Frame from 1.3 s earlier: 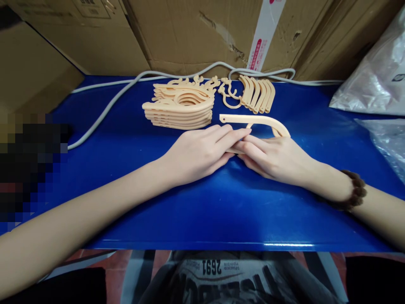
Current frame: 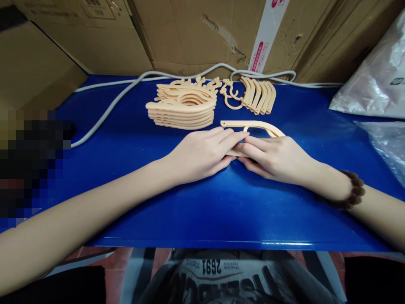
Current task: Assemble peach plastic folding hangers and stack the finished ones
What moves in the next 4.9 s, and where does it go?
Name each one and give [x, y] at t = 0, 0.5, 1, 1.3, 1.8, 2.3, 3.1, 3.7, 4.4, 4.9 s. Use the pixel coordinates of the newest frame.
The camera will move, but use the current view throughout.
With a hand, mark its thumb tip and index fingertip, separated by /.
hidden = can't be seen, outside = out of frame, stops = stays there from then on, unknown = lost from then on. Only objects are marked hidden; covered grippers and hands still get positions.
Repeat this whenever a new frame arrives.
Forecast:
peach folding hanger with hook: [259, 138] [258, 136] [259, 136] [259, 135] [261, 134] [262, 134] [280, 117] [268, 125] stops
left hand: [235, 155]/[245, 135] [237, 154]/[237, 147] [236, 155]/[232, 148] [238, 156]/[231, 149] [223, 125]/[228, 110] [210, 117]/[212, 91] [234, 151]/[236, 141] [217, 116]/[213, 85] [193, 53]/[180, 50] [200, 71]/[177, 79]
right hand: [244, 158]/[238, 151] [243, 156]/[238, 148] [245, 154]/[235, 147] [243, 157]/[239, 149] [243, 154]/[244, 149] [244, 153]/[244, 148] [257, 134]/[255, 128] [249, 146]/[248, 140] stops

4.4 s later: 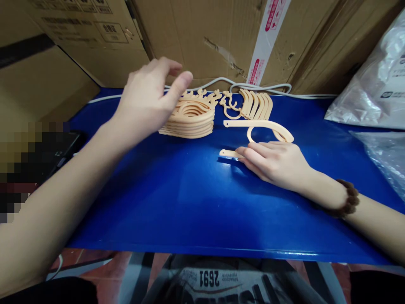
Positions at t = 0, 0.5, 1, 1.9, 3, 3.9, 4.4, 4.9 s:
small peach hanger extension arm: hidden hidden [178, 94] [203, 27] [223, 153] [221, 150] stops
left hand: [192, 75]/[182, 69] [200, 84]/[179, 91] [197, 97]/[180, 97] [213, 21]/[210, 16] [230, 150]/[222, 157] [234, 153]/[218, 157] [233, 158]/[216, 159] [233, 160]/[215, 155]
right hand: [243, 156]/[242, 153] [245, 154]/[241, 151] [243, 156]/[241, 152] [242, 155]/[241, 151] [239, 166]/[243, 160] [241, 156]/[240, 149] stops

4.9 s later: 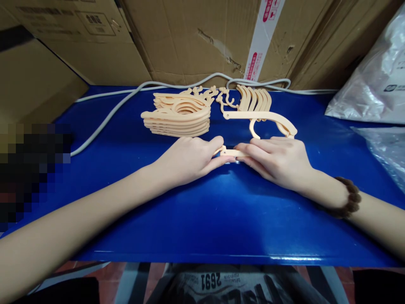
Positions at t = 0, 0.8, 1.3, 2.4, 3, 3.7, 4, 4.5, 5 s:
peach folding hanger with hook: [261, 133] [260, 135] [257, 137] [257, 139] [254, 145] [257, 137] stops

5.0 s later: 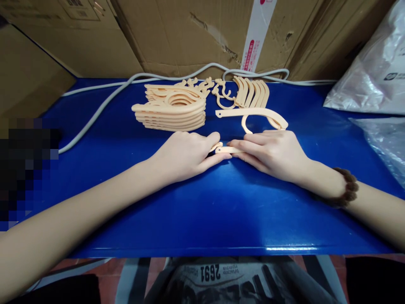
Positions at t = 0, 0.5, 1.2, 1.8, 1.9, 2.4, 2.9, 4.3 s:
peach folding hanger with hook: [254, 130] [253, 130] [253, 131] [251, 133] [251, 132] [250, 132] [255, 129] [286, 125]
small peach hanger extension arm: [215, 147] [216, 147] [217, 147] [218, 146] [218, 146] [218, 144] [219, 147] [193, 164]
left hand: [228, 155]/[210, 148] [228, 156]/[211, 147] [229, 157]/[209, 149] [227, 156]/[207, 148] [228, 155]/[207, 147] [229, 152]/[208, 144] [229, 153]/[209, 146] [236, 183]/[211, 174]
right hand: [235, 154]/[231, 145] [236, 154]/[231, 146] [236, 155]/[231, 149] [237, 154]/[232, 148] [237, 154]/[234, 149] [238, 153]/[232, 147] [237, 154]/[233, 146] [263, 122]/[272, 112]

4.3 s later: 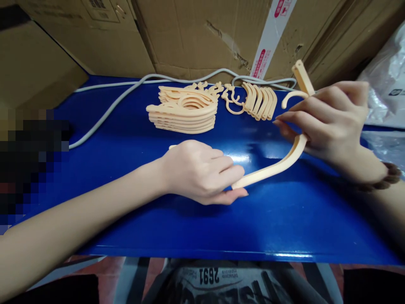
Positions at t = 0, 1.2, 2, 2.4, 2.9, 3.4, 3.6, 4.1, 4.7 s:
peach folding hanger with hook: [297, 135] [271, 143] [260, 144] [261, 143] [257, 141] [250, 145] [249, 146] [247, 153] [234, 172]
small peach hanger extension arm: [206, 167] [220, 151] [231, 166] [236, 175] [233, 158] [231, 142] [227, 141] [219, 139] [234, 148]
left hand: [247, 188]/[222, 178] [251, 186]/[244, 184] [233, 154]/[247, 143] [239, 163]/[246, 162] [240, 176]/[242, 168] [233, 151]/[238, 149] [235, 153]/[239, 151] [236, 161]/[239, 156] [235, 158]/[234, 146]
right hand: [272, 130]/[282, 121] [270, 127]/[263, 121] [266, 133]/[254, 126] [264, 133]/[257, 128] [265, 133]/[255, 132] [262, 143]/[252, 140] [260, 144]/[252, 141] [258, 152]/[250, 148] [252, 173]/[245, 176]

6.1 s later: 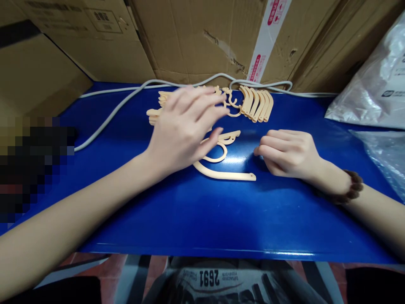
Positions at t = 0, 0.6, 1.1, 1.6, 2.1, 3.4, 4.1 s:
folded peach hanger: [183, 108] [183, 108] [185, 109] [206, 123] [227, 157] [231, 149] [229, 146]
left hand: [220, 128]/[228, 112] [209, 115]/[201, 93] [210, 124]/[199, 95] [228, 140]/[218, 100] [247, 170]/[248, 135] [236, 171]/[242, 126] [237, 166]/[234, 124]
right hand: [263, 149]/[263, 158] [260, 149]/[257, 157] [260, 150]/[257, 158] [257, 154]/[253, 158] [246, 164]/[258, 170] [250, 147]/[266, 157] [245, 153]/[242, 139]

